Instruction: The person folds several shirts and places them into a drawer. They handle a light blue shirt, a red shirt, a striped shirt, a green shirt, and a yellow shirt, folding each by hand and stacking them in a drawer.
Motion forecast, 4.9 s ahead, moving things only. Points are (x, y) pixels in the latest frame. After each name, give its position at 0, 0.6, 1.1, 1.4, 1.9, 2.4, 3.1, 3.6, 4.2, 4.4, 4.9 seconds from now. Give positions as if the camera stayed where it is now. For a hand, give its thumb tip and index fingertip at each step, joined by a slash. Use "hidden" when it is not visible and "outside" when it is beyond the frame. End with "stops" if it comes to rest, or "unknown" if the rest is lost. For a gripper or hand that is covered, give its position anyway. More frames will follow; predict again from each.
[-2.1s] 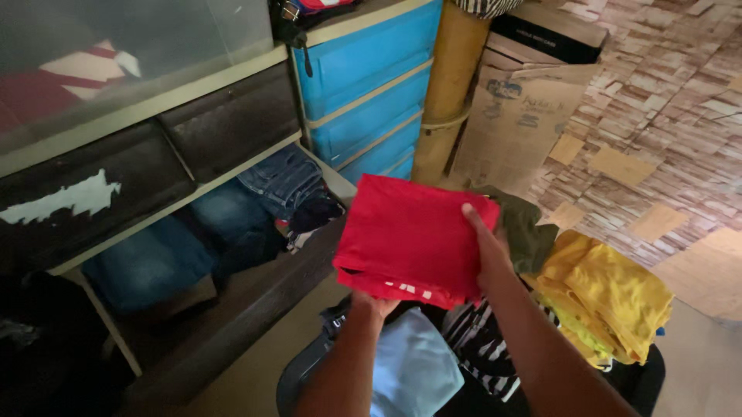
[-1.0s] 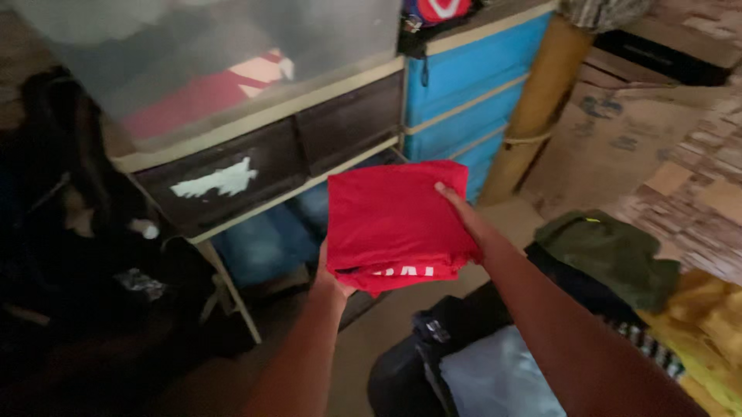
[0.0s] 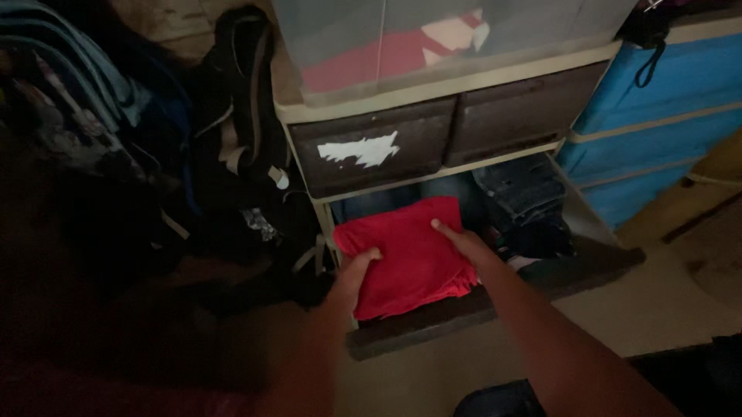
folded red shirts: (406, 257) (414, 283) (416, 290) (412, 276) (414, 278) (414, 284) (418, 286) (410, 295) (419, 290) (408, 280) (408, 280)
left hand: (383, 252)/(375, 243) (383, 275)/(391, 284) (383, 286)/(392, 293) (408, 295)/(360, 267) (389, 317)/(401, 271) (394, 306)/(427, 265) (399, 305)/(422, 266) (400, 296)/(415, 276) (402, 308)/(416, 272) (447, 290)/(442, 293) outside
right hand: (433, 216)/(437, 231) (428, 253)/(453, 263) (430, 266)/(443, 271) (436, 287)/(442, 271) (445, 287)/(453, 239) (430, 313)/(438, 266) (424, 305)/(415, 252) (433, 302)/(416, 262) (473, 287)/(473, 275) (550, 295)/(557, 281) (634, 360)/(631, 346)

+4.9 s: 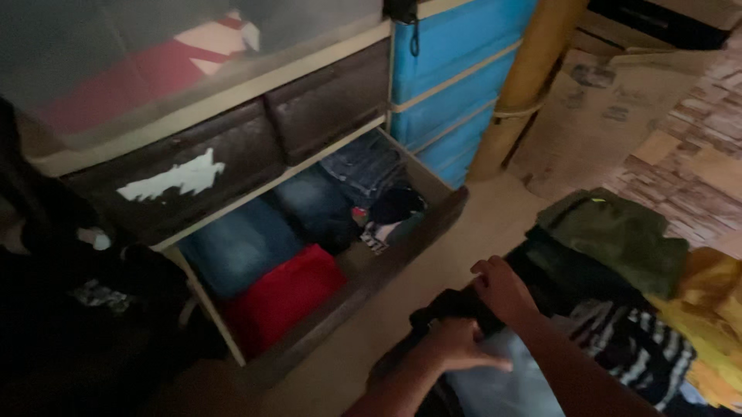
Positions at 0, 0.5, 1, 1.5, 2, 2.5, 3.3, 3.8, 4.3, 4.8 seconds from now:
folded light blue shirt: (510, 380) (504, 384) (548, 318) (561, 303) (549, 302) (533, 299) (538, 295) (524, 306) (503, 328) (499, 342)
folded dark garments: (446, 319) (446, 319) (446, 319) (446, 319) (446, 319) (446, 319) (446, 319) (470, 360) (480, 358) (455, 350)
left hand: (501, 360)/(464, 351) (512, 372)/(476, 347) (546, 300)/(534, 299) (529, 282)/(515, 278) (513, 343)/(486, 310) (499, 332)/(449, 291) (505, 360)/(482, 331) (458, 354)/(436, 390) (483, 366)/(452, 337) (449, 329)/(453, 334)
right hand: (479, 282)/(475, 271) (488, 289)/(486, 282) (569, 256)/(531, 268) (574, 293)/(555, 291) (565, 291)/(556, 289) (549, 289)/(536, 288) (558, 288)/(547, 285) (551, 300)/(530, 297) (520, 315)/(515, 313) (525, 341)/(525, 340)

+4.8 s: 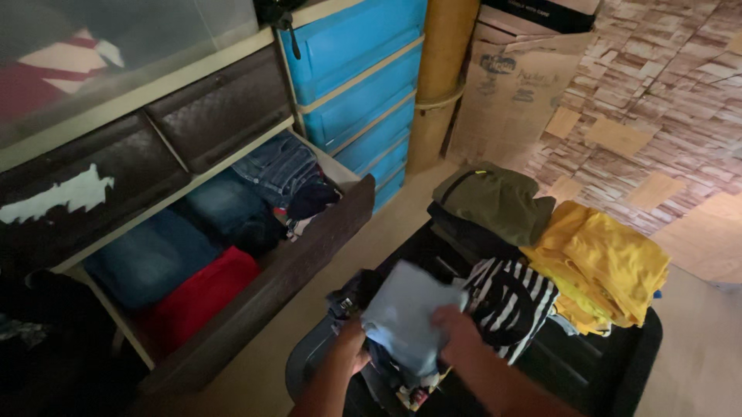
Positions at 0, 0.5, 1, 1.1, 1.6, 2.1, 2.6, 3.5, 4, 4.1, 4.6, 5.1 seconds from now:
folded light blue shirt: (412, 315) (412, 324) (412, 330) (416, 334) (422, 310) (419, 277) (334, 232) (246, 241) (222, 253) (216, 262) (193, 290) (194, 298)
black cartoon-print shirt: (417, 390) (417, 390) (413, 386) (413, 385) (409, 382) (394, 353) (260, 302) (199, 327) (174, 326) (190, 334) hidden hidden
folded dark garments: (377, 330) (371, 339) (365, 333) (364, 329) (368, 314) (358, 292) (264, 231) (184, 281) (165, 299) (152, 311) hidden hidden
left hand: (370, 310)/(377, 316) (363, 293)/(364, 298) (377, 322)/(359, 309) (370, 319)/(353, 314) (376, 338)/(376, 349) (377, 315)/(379, 323) (253, 265)/(256, 287) (209, 272)/(205, 271) (225, 307)/(204, 282) (190, 298)/(172, 287) (209, 303)/(182, 273) (209, 314)/(194, 294)
right hand: (436, 311)/(438, 311) (431, 340)/(448, 355) (423, 344)/(422, 351) (422, 341)/(421, 347) (440, 317)/(432, 327) (433, 282)/(419, 283) (344, 231)/(332, 231) (231, 231)/(240, 237) (207, 250)/(216, 245) (206, 269)/(214, 266) (209, 286)/(184, 267) (219, 306)/(218, 299)

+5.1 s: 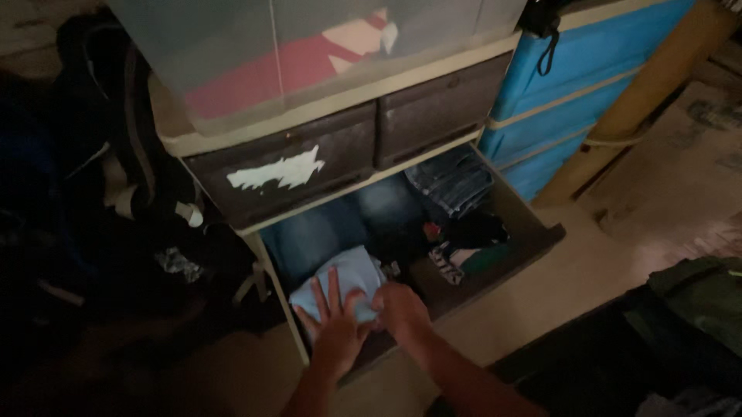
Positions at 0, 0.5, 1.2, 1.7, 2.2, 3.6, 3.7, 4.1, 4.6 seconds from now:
folded light blue shirt: (340, 290) (342, 291) (334, 270) stops
black-and-white striped shirt bundle: outside outside outside outside outside outside outside outside (575, 337)
left hand: (376, 325)/(363, 297) (382, 308)/(358, 277) (589, 340)/(590, 310) outside/(677, 381) (710, 385)/(661, 378) outside/(636, 410) outside/(640, 411) (684, 396)/(660, 404) (575, 302)/(588, 316)
right hand: (381, 316)/(380, 308) (388, 305)/(384, 300) (597, 342)/(601, 317) outside outside outside outside outside outside/(637, 336)

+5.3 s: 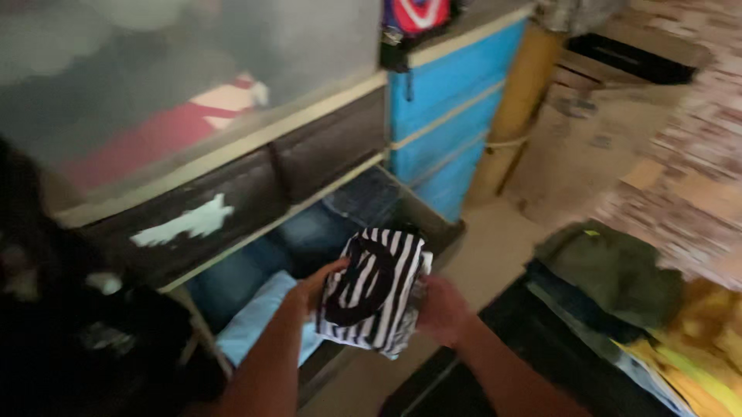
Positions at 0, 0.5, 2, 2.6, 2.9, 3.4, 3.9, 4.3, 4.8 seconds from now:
black-and-white striped shirt bundle: (371, 290) (270, 316) (328, 269) (392, 227) (412, 213) (410, 221) (409, 237) (409, 232) (412, 228)
folded mint green shirt: (382, 368) (287, 363) (274, 341) (280, 310) stops
left hand: (348, 260)/(359, 278) (255, 278)/(249, 278) (302, 326)/(286, 290) (329, 237)/(345, 257) (348, 201)/(384, 199) (397, 218)/(369, 225) (398, 228)/(365, 231) (434, 252)/(428, 214) (411, 252)/(431, 215)
right hand: (420, 275)/(398, 275) (312, 316)/(313, 309) (352, 252)/(349, 253) (417, 217)/(411, 222) (430, 207)/(427, 213) (427, 215)/(451, 182) (419, 235)/(409, 221) (438, 231)/(423, 224) (445, 242)/(437, 225)

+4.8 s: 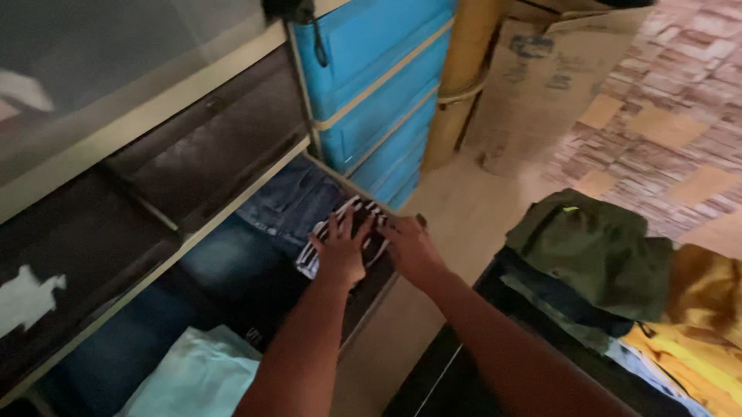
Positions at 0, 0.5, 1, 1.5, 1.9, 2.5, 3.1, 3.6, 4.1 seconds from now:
olive green and dark clothes stack: (589, 255) (589, 255) (588, 253) (565, 243) (572, 243) (526, 289) (372, 288) (228, 320) (283, 294)
left hand: (355, 269)/(372, 217) (406, 221)/(382, 200) (503, 278)/(498, 288) (512, 265)/(520, 273) (506, 274)/(514, 290) (453, 294)/(471, 288) (283, 289)/(323, 254) (160, 336)/(198, 305) (260, 306)/(268, 314)
right hand: (394, 249)/(382, 229) (541, 252)/(567, 211) (566, 320)/(577, 248) (551, 312)/(572, 232) (554, 285)/(568, 234) (533, 344)/(539, 295) (426, 357)/(384, 309) (300, 360)/(242, 326) (326, 318)/(285, 314)

